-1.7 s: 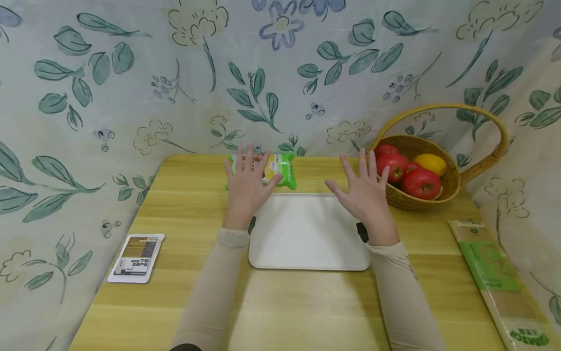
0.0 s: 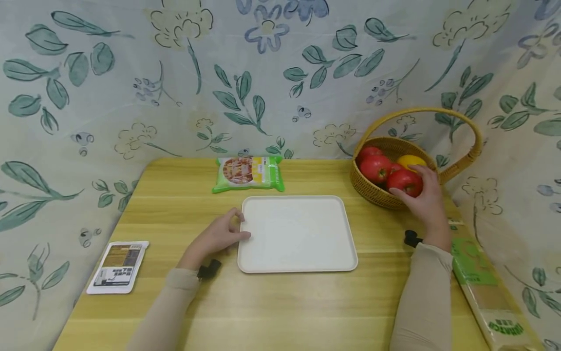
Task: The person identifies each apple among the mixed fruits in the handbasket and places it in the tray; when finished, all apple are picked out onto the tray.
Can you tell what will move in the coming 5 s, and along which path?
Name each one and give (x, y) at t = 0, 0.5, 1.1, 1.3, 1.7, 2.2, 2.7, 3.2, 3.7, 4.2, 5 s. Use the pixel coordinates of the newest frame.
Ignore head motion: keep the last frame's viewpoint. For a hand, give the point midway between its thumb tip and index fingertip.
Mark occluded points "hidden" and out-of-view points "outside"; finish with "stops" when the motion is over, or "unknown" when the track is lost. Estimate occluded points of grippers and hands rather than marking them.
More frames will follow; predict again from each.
red apple: (404, 183) (403, 185) (405, 181) (411, 177) (401, 172) (359, 172) (313, 179) (277, 193) (265, 205) (262, 208) (263, 209)
right hand: (407, 177) (405, 180) (407, 176) (415, 169) (402, 163) (364, 164) (317, 174) (278, 188) (264, 199) (260, 203) (283, 180)

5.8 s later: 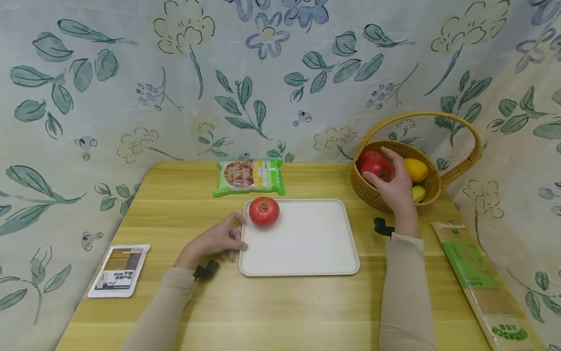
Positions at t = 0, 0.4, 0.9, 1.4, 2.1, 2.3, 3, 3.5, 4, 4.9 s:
red apple: (375, 171) (375, 171) (377, 172) (378, 172) (383, 170) (386, 168) (360, 168) (329, 200) (321, 210) (320, 210)
right hand: (378, 159) (385, 164) (385, 166) (384, 168) (387, 165) (392, 161) (368, 162) (331, 194) (319, 205) (326, 198)

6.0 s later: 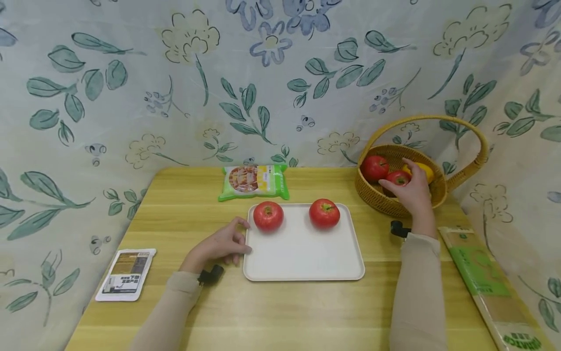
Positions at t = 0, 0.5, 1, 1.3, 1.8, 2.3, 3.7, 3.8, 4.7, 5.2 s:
red apple: (397, 181) (397, 181) (395, 181) (395, 182) (396, 183) (398, 181) (316, 194) (305, 202) (270, 255) (269, 256)
right hand: (399, 168) (398, 170) (400, 174) (402, 178) (403, 178) (404, 173) (320, 191) (308, 201) (270, 256) (268, 255)

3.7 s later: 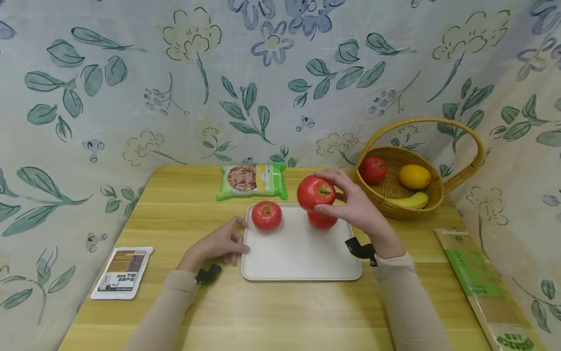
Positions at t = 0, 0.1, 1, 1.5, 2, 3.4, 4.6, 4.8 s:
red apple: (316, 194) (304, 202) (269, 254) stops
right hand: (319, 191) (308, 201) (268, 255) (267, 255) (274, 246) (392, 144) (379, 161) (379, 162)

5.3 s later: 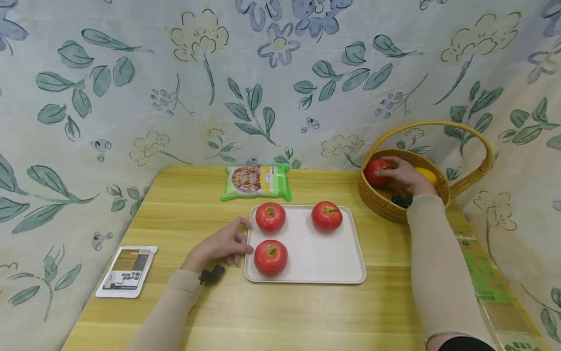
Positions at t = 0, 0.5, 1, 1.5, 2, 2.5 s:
red apple: (379, 173) (387, 163) (389, 166) (370, 182) (337, 225) (329, 250)
right hand: (384, 165) (393, 152) (394, 153) (375, 171) (339, 222) (331, 249)

